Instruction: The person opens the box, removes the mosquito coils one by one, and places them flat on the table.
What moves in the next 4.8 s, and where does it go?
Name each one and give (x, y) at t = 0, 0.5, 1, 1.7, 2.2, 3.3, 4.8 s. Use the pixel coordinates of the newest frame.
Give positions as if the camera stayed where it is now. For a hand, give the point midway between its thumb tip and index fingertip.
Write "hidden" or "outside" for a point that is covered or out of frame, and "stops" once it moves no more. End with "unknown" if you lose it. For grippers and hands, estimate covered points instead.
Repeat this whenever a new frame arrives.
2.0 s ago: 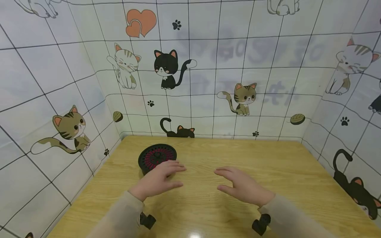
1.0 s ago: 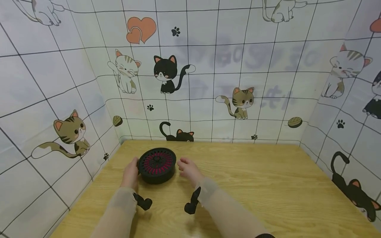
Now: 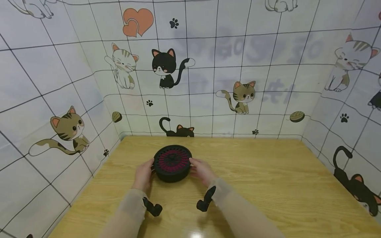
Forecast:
round black mosquito coil box: (173, 167) (186, 168) (198, 170) (212, 174) stops
black slotted round lid: (173, 159) (186, 160) (198, 162) (212, 166) (213, 166) (216, 167) (167, 157)
left hand: (157, 159) (171, 161) (183, 164) (194, 168) (197, 161) (219, 163) (168, 154)
right hand: (192, 159) (205, 161) (219, 162) (233, 165) (233, 166) (233, 169) (229, 172)

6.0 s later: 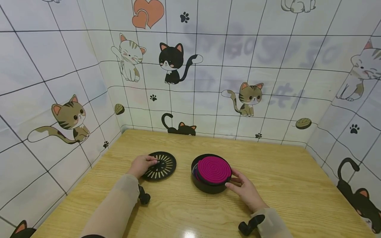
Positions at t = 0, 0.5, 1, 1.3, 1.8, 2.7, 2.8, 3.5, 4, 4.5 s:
left hand: (160, 161) (163, 156) (184, 160) (194, 167) (198, 170) (198, 170) unknown

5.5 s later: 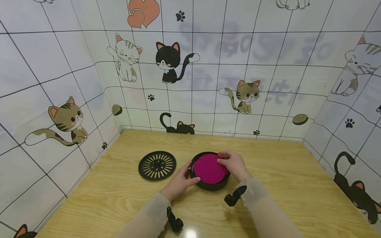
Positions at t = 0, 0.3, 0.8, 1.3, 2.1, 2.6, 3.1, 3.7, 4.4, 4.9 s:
magenta mosquito coil: (210, 169) (210, 168) (210, 169) (211, 168) (212, 168) (212, 168) (212, 168) (212, 167) (229, 150) (237, 149)
right hand: (220, 157) (220, 156) (219, 156) (220, 158) (222, 158) (223, 160) (223, 161) (224, 161) (241, 148) (250, 150)

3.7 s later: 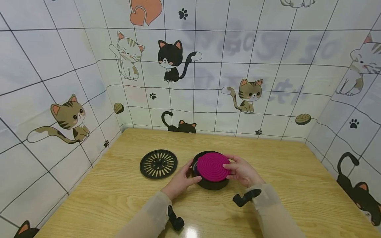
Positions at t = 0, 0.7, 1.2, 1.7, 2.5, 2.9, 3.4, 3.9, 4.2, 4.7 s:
magenta mosquito coil: (214, 167) (231, 149) (239, 149) (241, 155) stops
right hand: (225, 161) (242, 148) (252, 150) (254, 157) (250, 158) (249, 160) (254, 162) (250, 159) (238, 156) (229, 156)

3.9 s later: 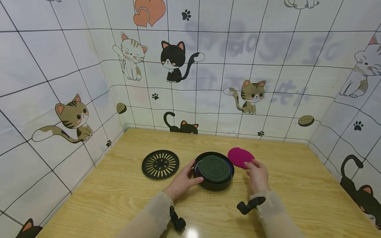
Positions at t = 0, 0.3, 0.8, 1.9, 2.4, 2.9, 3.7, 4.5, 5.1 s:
right hand: (252, 160) (240, 157) (231, 157) (224, 160) (224, 158) (224, 160) (222, 162) (223, 160) (221, 162)

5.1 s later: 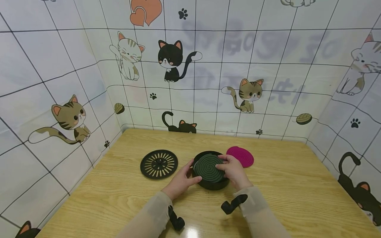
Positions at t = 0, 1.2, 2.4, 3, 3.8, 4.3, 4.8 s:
dark green mosquito coil: (210, 168) (212, 164) (246, 155) (263, 158) (268, 162) stops
right hand: (219, 161) (222, 158) (257, 152) (275, 159) (281, 162) (274, 166) (275, 167)

